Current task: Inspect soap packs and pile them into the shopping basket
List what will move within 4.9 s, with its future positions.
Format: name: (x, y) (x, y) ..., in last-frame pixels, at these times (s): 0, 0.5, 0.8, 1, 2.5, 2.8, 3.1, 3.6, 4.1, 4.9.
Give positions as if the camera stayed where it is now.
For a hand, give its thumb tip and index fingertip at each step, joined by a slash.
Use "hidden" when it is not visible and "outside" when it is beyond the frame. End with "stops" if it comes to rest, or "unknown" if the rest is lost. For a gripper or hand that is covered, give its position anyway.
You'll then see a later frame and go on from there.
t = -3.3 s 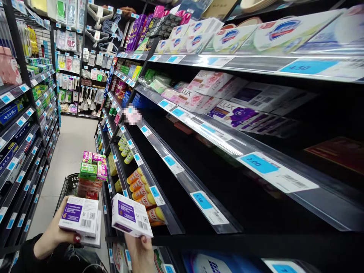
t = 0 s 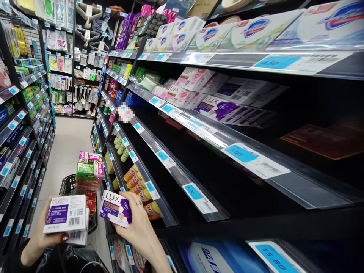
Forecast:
purple and white LUX soap box: (116, 209) (114, 207) (110, 213) (100, 221) hidden hidden hidden hidden hidden hidden
purple and white LUX soap box: (66, 214) (63, 212) (60, 209) (69, 203) (105, 215) (112, 215) (120, 215) (135, 214) (125, 203) (120, 191)
purple and white LUX soap box: hidden hidden hidden hidden (79, 218) (74, 221) (82, 217) (76, 216) (68, 222) (67, 218)
left hand: (66, 230)/(62, 200) (64, 225)/(59, 197) (62, 223)/(57, 193) (72, 218)/(64, 189) (92, 238)/(88, 196) (89, 243)/(84, 200) (82, 236)/(82, 198) (69, 234)/(70, 195) (57, 245)/(64, 198) (57, 239)/(63, 197)
right hand: (120, 219)/(117, 194) (121, 204)/(112, 204) (112, 229)/(110, 199) (99, 237)/(98, 205) (97, 244)/(90, 217) unknown

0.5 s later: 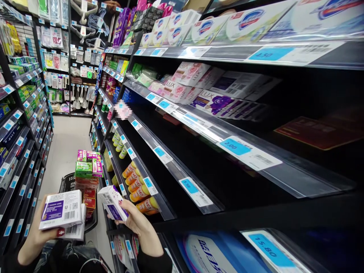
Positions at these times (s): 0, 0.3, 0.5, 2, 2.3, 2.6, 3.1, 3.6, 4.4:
purple and white LUX soap box: (113, 203) (109, 209) (99, 217) hidden hidden hidden hidden hidden hidden
purple and white LUX soap box: (61, 210) (58, 207) (67, 201) (103, 211) (110, 211) (118, 210) (133, 209) (122, 199) (118, 187)
purple and white LUX soap box: hidden hidden hidden (77, 215) (73, 219) (81, 214) (74, 213) (66, 219) (66, 216)
left hand: (63, 223)/(58, 196) (61, 221)/(55, 192) (71, 215)/(62, 187) (90, 235)/(87, 193) (88, 239)/(82, 197) (81, 233)/(80, 195) (67, 231)/(68, 193) (56, 242)/(62, 196) (56, 236)/(61, 195)
right hand: (119, 200)/(110, 200) (111, 224)/(108, 196) (98, 233)/(96, 202) (95, 240)/(89, 214) unknown

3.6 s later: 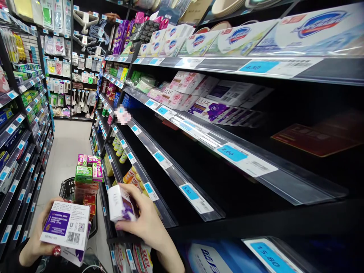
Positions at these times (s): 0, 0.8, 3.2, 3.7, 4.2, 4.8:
purple and white LUX soap box: (122, 204) (118, 193) hidden hidden hidden hidden
purple and white LUX soap box: (66, 224) (66, 221) (98, 222) (94, 221) (90, 220) (120, 209)
left hand: (55, 248)/(62, 201) (56, 242)/(61, 200) (86, 254)/(87, 202) (86, 249)/(83, 201) (86, 244)/(80, 201) (81, 240)/(73, 203)
right hand: (115, 223)/(116, 185) (133, 183)/(122, 182) (85, 245)/(92, 211) unknown

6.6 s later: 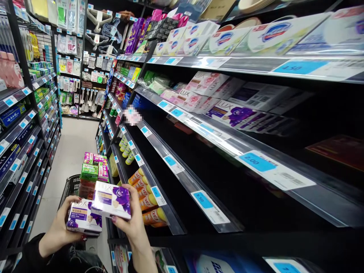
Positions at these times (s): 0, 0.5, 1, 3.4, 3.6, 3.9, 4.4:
purple and white LUX soap box: (84, 218) hidden hidden hidden hidden hidden (52, 231)
purple and white LUX soap box: (112, 200) (86, 212) (82, 208) (74, 202) (75, 210) (72, 219) (77, 206)
left hand: (82, 234)/(78, 201) (84, 240)/(76, 198) (69, 214)/(74, 198) (76, 204)/(71, 202) (72, 212)/(69, 211) (66, 234)/(66, 228) (48, 234)/(47, 234)
right hand: (113, 215)/(122, 186) (88, 228)/(95, 199) (83, 223)/(92, 198) unknown

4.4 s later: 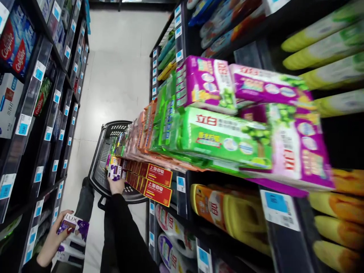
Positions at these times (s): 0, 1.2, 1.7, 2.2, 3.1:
purple and white LUX soap box: (74, 228) (83, 223) (116, 163) (116, 164) hidden
purple and white LUX soap box: (72, 249) (78, 247) hidden hidden (118, 167)
left hand: (70, 225)/(72, 213) (80, 233)/(84, 210) unknown
right hand: (113, 176)/(117, 176) (89, 239)/(88, 216) (114, 164)/(119, 163) (104, 176)/(105, 177) (121, 250)/(117, 237)

